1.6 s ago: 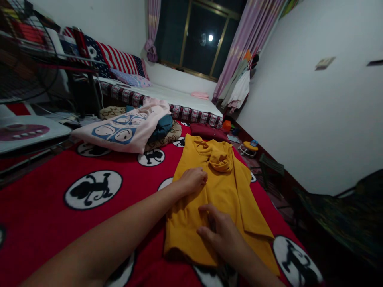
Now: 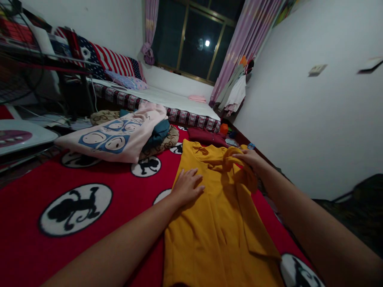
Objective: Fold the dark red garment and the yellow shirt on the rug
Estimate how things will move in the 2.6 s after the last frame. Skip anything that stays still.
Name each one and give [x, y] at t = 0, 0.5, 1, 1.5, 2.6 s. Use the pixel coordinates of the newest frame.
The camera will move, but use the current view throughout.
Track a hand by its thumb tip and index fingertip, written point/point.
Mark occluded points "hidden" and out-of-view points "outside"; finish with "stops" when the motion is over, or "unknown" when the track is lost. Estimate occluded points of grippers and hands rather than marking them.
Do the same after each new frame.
yellow shirt: [214, 195] [214, 196] [214, 198] [215, 201] [208, 182]
left hand: [204, 187]/[203, 179] [198, 175]/[200, 170] [198, 177]/[201, 175] [198, 176]/[201, 175] [206, 191]/[210, 191]
right hand: [231, 160]/[232, 162] [225, 190]/[224, 187] [242, 185]/[244, 188] [223, 222]/[223, 206] [200, 148]/[203, 153]

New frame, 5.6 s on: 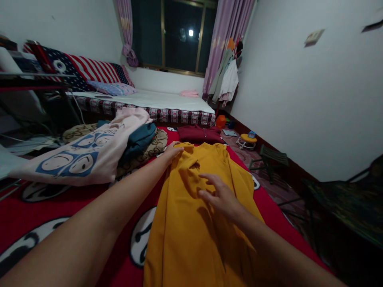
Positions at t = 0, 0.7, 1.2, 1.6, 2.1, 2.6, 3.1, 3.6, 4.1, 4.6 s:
yellow shirt: [202, 201] [199, 194] [201, 197] [201, 192] [202, 202] [202, 197] [206, 202] [207, 205] [208, 205] [211, 204]
right hand: [201, 192]/[198, 179] [199, 190]/[195, 184] [204, 192]/[199, 188] [207, 185]/[204, 181] [206, 180]/[203, 176] [199, 166]/[198, 161] [214, 178]/[215, 168] [242, 199]/[248, 203] [243, 199]/[249, 198] [275, 187]/[274, 190]

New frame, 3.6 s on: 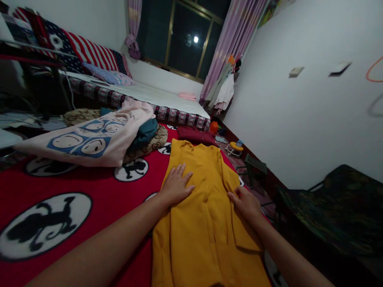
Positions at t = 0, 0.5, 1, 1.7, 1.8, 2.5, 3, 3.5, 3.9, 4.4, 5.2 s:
yellow shirt: [201, 196] [202, 195] [204, 195] [194, 198] [194, 196] [193, 195] [192, 196] [188, 196] [187, 185] [184, 183] [185, 179]
left hand: [193, 187]/[192, 174] [194, 184]/[197, 178] [193, 186]/[197, 186] [198, 195]/[205, 194] [197, 192]/[203, 190] [186, 158]/[186, 161] [186, 130]/[187, 132] [166, 132]/[166, 132] [198, 169]/[200, 169] [180, 150]/[178, 146] [190, 152]/[191, 150]
right hand: [230, 193]/[234, 197] [231, 192]/[236, 192] [256, 184]/[255, 187] [204, 199]/[197, 185] [223, 211]/[219, 198] [234, 226]/[229, 212] [226, 216]/[219, 201] [201, 229]/[193, 220] [217, 164]/[215, 159] [210, 154]/[207, 144] [199, 147]/[196, 143]

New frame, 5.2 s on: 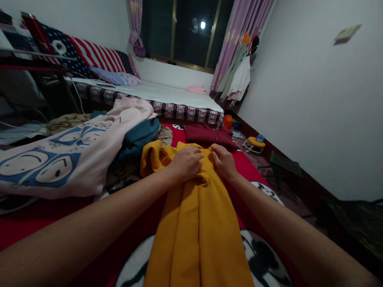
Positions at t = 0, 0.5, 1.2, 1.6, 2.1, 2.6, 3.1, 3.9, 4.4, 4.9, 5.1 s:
yellow shirt: [195, 199] [196, 207] [196, 239] [191, 221] [191, 214] [211, 279] [206, 243] [202, 211] [200, 203] [200, 219] [203, 232]
left hand: [201, 161]/[202, 158] [203, 174]/[200, 161] outside/[192, 245] [140, 181]/[134, 168] [148, 162]/[151, 158] [201, 280]/outside [173, 278]/outside [200, 196]/[200, 183] [185, 190]/[193, 187] [185, 192]/[191, 186] [190, 231]/[207, 235]
right hand: [213, 152]/[208, 147] [203, 160]/[202, 152] [208, 203]/[207, 180] [187, 192]/[194, 177] [212, 147]/[201, 154] [239, 160]/[218, 170] [223, 259]/[222, 235] [212, 153]/[213, 152] [203, 154]/[200, 148] [228, 203]/[219, 189] [252, 266]/[235, 248]

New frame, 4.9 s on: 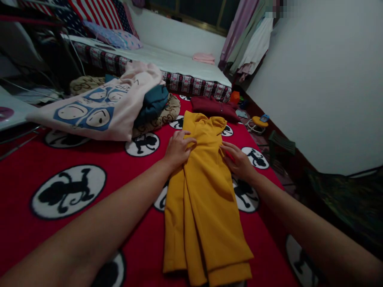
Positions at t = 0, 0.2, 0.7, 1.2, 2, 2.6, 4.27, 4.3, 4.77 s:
yellow shirt: [202, 166] [205, 169] [206, 173] [209, 177] [204, 174] [200, 171] [211, 169] [213, 162] [208, 157]
left hand: [192, 147]/[197, 143] [196, 168]/[208, 170] [199, 220]/[202, 224] [187, 209]/[188, 214] [184, 174]/[189, 162] [196, 143]/[196, 136] [192, 164]/[189, 164] [193, 153]/[189, 153] [192, 167]/[188, 159]
right hand: [225, 157]/[219, 147] [235, 187]/[226, 177] [236, 209]/[223, 209] [235, 207]/[227, 213] [230, 188]/[226, 176] [211, 139]/[211, 128] [230, 172]/[223, 169] [230, 161]/[225, 157] [222, 158]/[224, 149]

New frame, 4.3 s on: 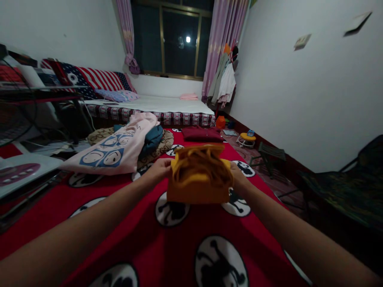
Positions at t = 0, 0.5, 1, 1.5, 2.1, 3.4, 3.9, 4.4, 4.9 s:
left hand: [183, 171]/[182, 173] [186, 183]/[183, 178] [185, 162]/[182, 154] [199, 160]/[199, 153] [190, 157]/[187, 145] [198, 159]/[200, 160] [197, 160]/[200, 157] [195, 161]/[205, 150] [193, 157]/[195, 154]

